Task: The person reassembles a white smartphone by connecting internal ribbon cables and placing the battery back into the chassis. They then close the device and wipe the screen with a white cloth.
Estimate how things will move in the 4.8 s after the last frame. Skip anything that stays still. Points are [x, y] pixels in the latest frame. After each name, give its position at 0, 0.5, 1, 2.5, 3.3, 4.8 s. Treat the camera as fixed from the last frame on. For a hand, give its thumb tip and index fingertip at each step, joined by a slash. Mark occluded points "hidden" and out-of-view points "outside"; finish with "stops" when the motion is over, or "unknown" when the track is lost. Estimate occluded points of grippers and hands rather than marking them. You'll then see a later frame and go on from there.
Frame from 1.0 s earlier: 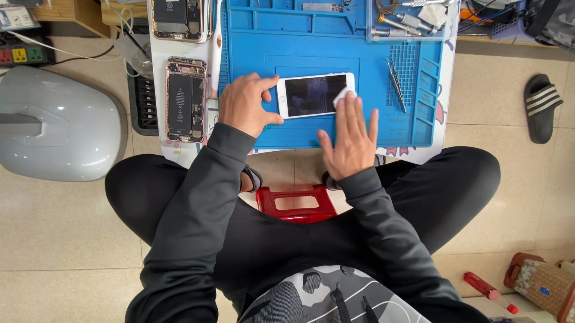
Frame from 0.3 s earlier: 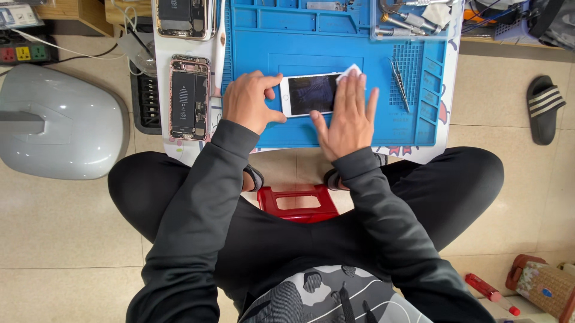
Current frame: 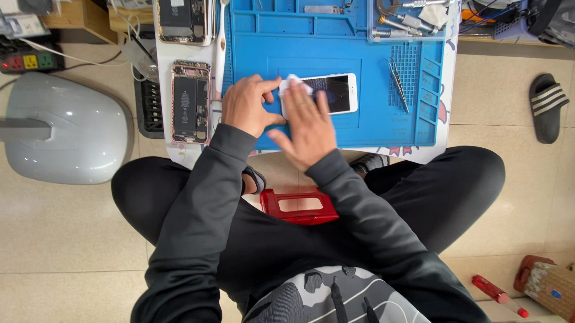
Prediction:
white cloth: [294, 86] [301, 83] [333, 98] [331, 72] [348, 89] [350, 84]
right hand: [268, 129]/[288, 88] [266, 131]/[290, 86] [290, 137]/[319, 101] [303, 111]/[321, 76] [321, 123]/[340, 92] [315, 115]/[339, 86]

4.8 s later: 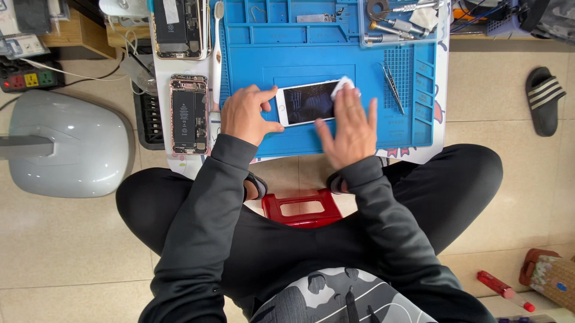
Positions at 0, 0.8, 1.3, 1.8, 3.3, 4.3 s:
white cloth: [344, 89] [300, 93] [305, 84] [297, 85] [290, 102] [292, 101]
right hand: [311, 120]/[333, 91] [269, 130]/[288, 97] [278, 119]/[295, 90] [276, 122]/[288, 92] [273, 139]/[279, 108] [277, 138]/[280, 105]

